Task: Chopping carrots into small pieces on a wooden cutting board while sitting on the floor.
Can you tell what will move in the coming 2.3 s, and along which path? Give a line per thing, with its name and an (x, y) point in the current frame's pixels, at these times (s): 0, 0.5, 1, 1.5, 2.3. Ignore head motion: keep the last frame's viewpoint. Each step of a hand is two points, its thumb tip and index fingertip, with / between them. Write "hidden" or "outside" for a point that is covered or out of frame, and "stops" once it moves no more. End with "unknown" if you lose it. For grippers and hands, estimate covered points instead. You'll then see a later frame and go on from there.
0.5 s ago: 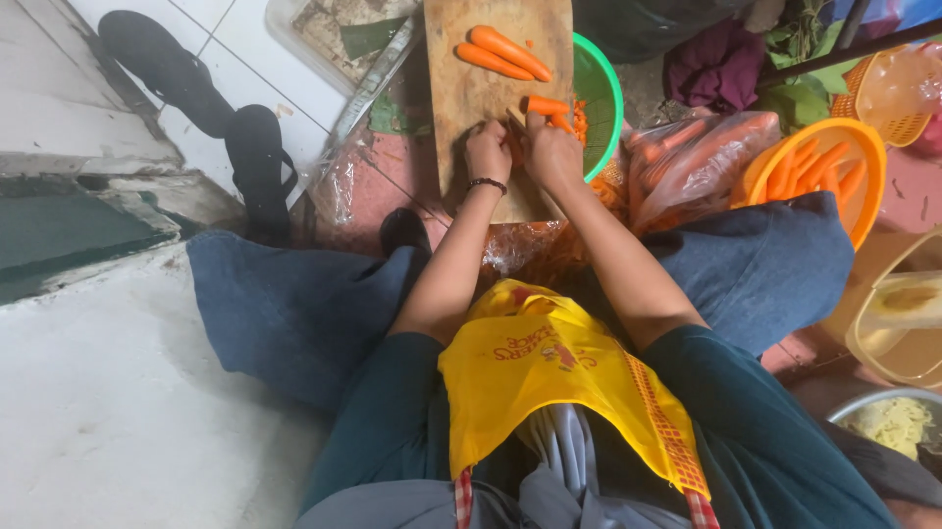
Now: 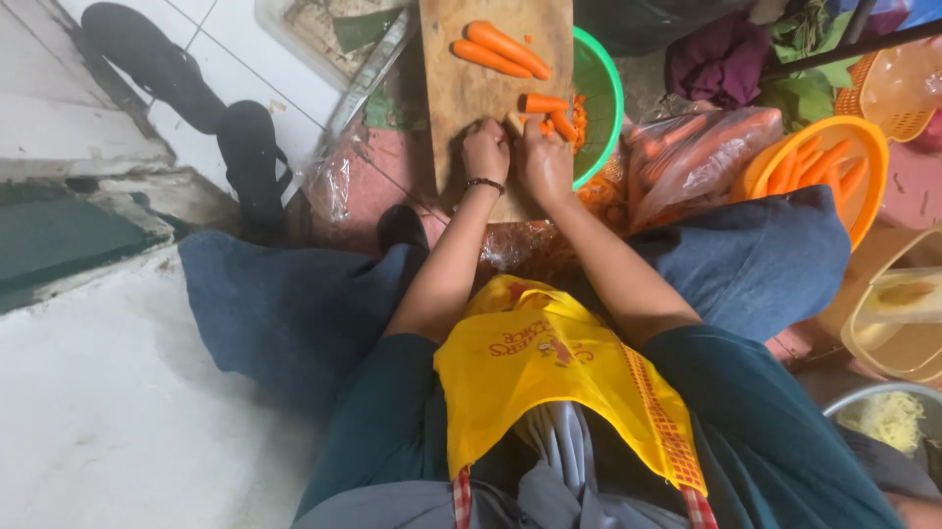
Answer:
small kitchen knife: (520, 125) (567, 112) (532, 133) (521, 135) (515, 124)
left hand: (499, 140)/(497, 135) (498, 147)/(516, 136) (504, 165)/(507, 136) (506, 164)/(506, 137) (498, 156)/(505, 135)
right hand: (518, 140)/(533, 119) (556, 134)/(574, 124) (533, 151)/(544, 140) (532, 150)/(537, 141) (530, 141)/(532, 127)

